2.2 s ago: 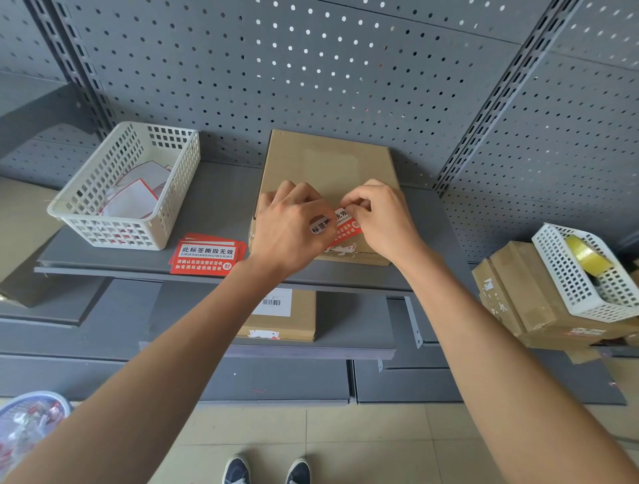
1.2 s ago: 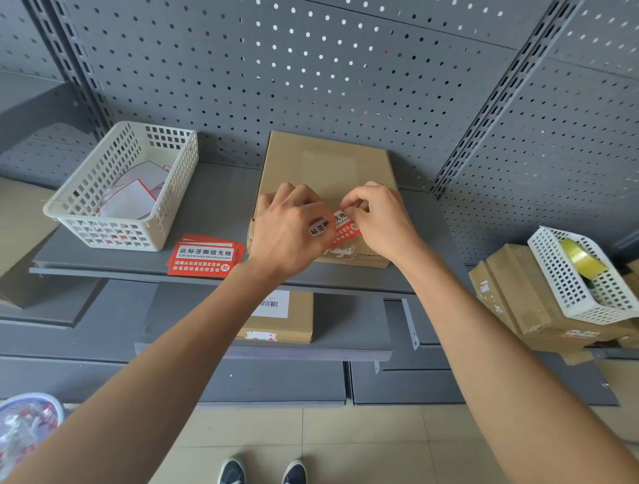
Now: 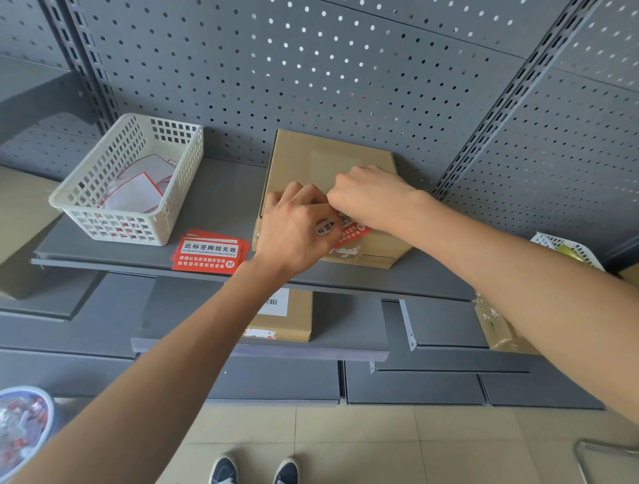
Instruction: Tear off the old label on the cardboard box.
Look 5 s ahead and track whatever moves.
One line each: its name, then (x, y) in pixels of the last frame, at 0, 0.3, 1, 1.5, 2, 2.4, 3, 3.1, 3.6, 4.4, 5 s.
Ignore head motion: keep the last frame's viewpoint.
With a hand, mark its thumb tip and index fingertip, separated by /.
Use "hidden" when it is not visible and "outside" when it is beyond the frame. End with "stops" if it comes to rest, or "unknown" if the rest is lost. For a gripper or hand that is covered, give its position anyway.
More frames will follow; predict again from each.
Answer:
left hand: (335, 224)/(333, 225) (336, 223)/(334, 226) (336, 222)/(334, 224) (328, 231)/(334, 221) (324, 239)/(333, 213) stops
right hand: (362, 191)/(352, 195) (358, 200)/(356, 201) (350, 203)/(356, 206) (364, 187)/(362, 198) (359, 205)/(359, 209) (360, 210)/(359, 213) (345, 205)/(352, 207) (349, 200)/(354, 205) (362, 199)/(361, 205) (354, 211)/(346, 208) (353, 213)/(347, 210)

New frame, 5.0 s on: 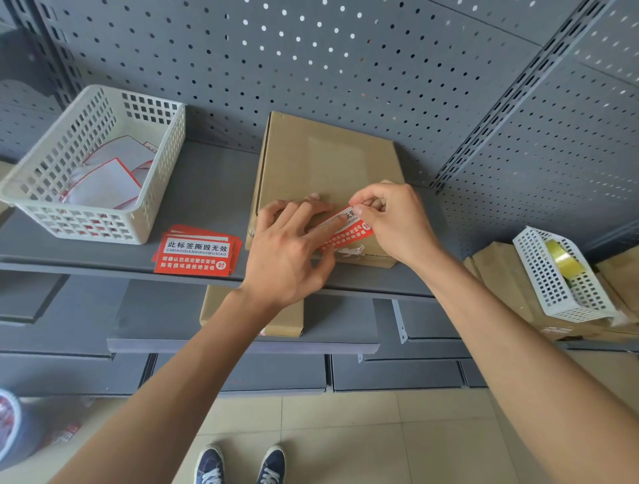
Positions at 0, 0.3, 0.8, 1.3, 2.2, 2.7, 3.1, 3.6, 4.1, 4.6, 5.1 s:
left hand: (326, 242)/(338, 214) (327, 242)/(338, 213) (327, 242)/(337, 213) (326, 244)/(338, 213) (341, 223)/(339, 221) (348, 196)/(353, 202) (343, 190)/(344, 199) (341, 191)/(344, 194) (348, 189)/(347, 198) (343, 203)/(348, 202) (344, 200)/(347, 207)
right hand: (357, 210)/(350, 206) (359, 208)/(351, 208) (369, 199)/(360, 199) (368, 193)/(363, 198) (363, 209)/(363, 210) (360, 204)/(364, 205) (370, 195)/(362, 198) (372, 198)/(360, 199) (355, 213)/(352, 209) (356, 211)/(353, 210) (362, 214)/(355, 209)

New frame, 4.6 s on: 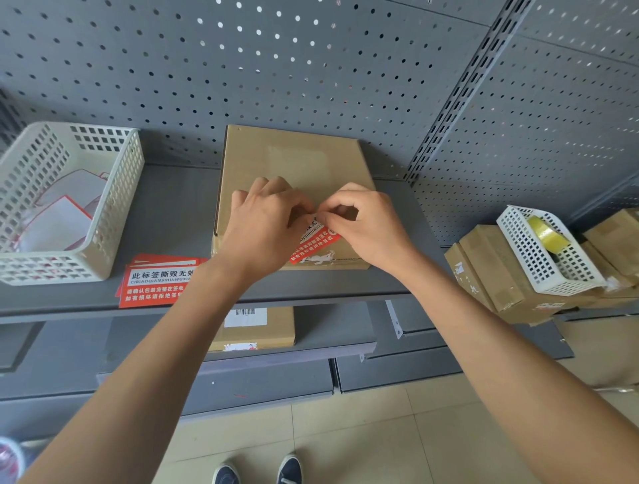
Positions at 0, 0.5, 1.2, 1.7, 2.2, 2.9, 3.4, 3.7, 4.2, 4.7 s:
red and white sticker label: (313, 239) (315, 238) (317, 238) (317, 240) (312, 240) (312, 240) (304, 244) stops
left hand: (306, 211)/(311, 209) (306, 209)/(311, 214) (309, 215)/(303, 215) (300, 209)/(299, 214) (293, 222)/(294, 224) (290, 215)/(288, 221) (281, 230)/(278, 225) (278, 236)/(280, 232) (275, 239)/(273, 238) (260, 249)/(271, 240)
right hand: (321, 217)/(318, 217) (327, 220)/(319, 216) (317, 218)/(316, 217) (318, 221)/(309, 207) (314, 220)/(309, 221) (314, 219)/(307, 206) (306, 223)/(301, 225) (306, 224)/(301, 229) (304, 231)/(303, 229) (292, 243)/(294, 233)

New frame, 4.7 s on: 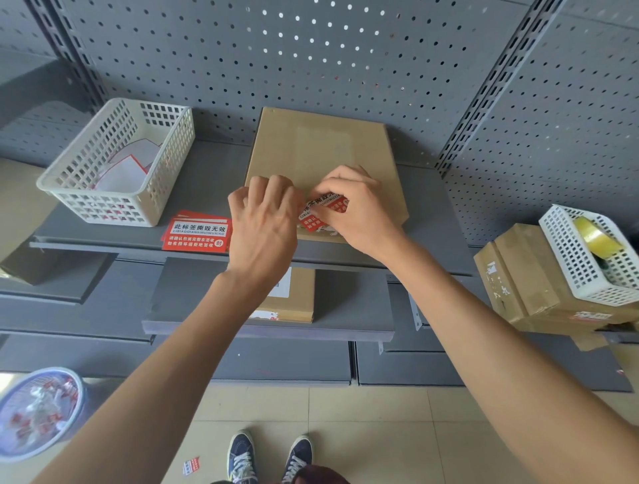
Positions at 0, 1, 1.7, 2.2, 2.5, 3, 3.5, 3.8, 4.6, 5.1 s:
red and white sticker label: (321, 211) (320, 216) (323, 217) (321, 215) (323, 214) (333, 210) (333, 212) (334, 211) (334, 209) (327, 206)
left hand: (281, 210)/(291, 203) (286, 216)/(293, 217) (310, 224)/(310, 208) (313, 219)/(309, 214) (319, 216)/(311, 215) (318, 211)/(314, 215) (314, 210)/(319, 212) (320, 210)/(324, 209) (316, 208)/(319, 215) (315, 208)/(320, 209)
right hand: (310, 208)/(312, 199) (312, 207)/(313, 204) (318, 211)/(316, 208) (320, 215)/(319, 211) (332, 208)/(319, 198) (343, 198)/(335, 194) (342, 199)/(336, 198) (341, 200)/(335, 194) (335, 241)/(326, 241) (323, 224)/(330, 211)

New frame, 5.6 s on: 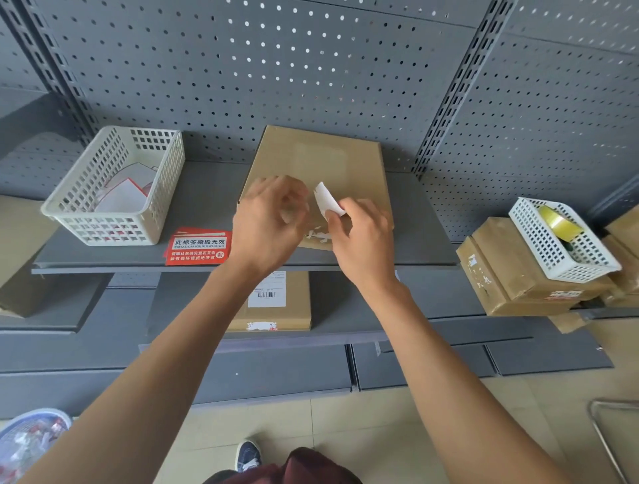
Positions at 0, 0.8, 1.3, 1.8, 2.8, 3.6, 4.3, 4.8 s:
red and white sticker label: (327, 201) (330, 189) (328, 188) (323, 183) (315, 177) (315, 170) (318, 163) (317, 163)
left hand: (301, 202)/(306, 198) (328, 203)/(316, 200) (331, 198)/(309, 198) (331, 194)/(318, 179) (320, 183)/(303, 183) (320, 172)/(304, 183) (309, 167)/(310, 166) (304, 165)/(305, 167)
right hand: (336, 212)/(340, 221) (333, 208)/(339, 191) (338, 213)/(340, 215) (345, 200)/(344, 204) (332, 191)/(341, 195) (332, 181)/(344, 189) (335, 174)/(345, 189) (336, 187)/(328, 172)

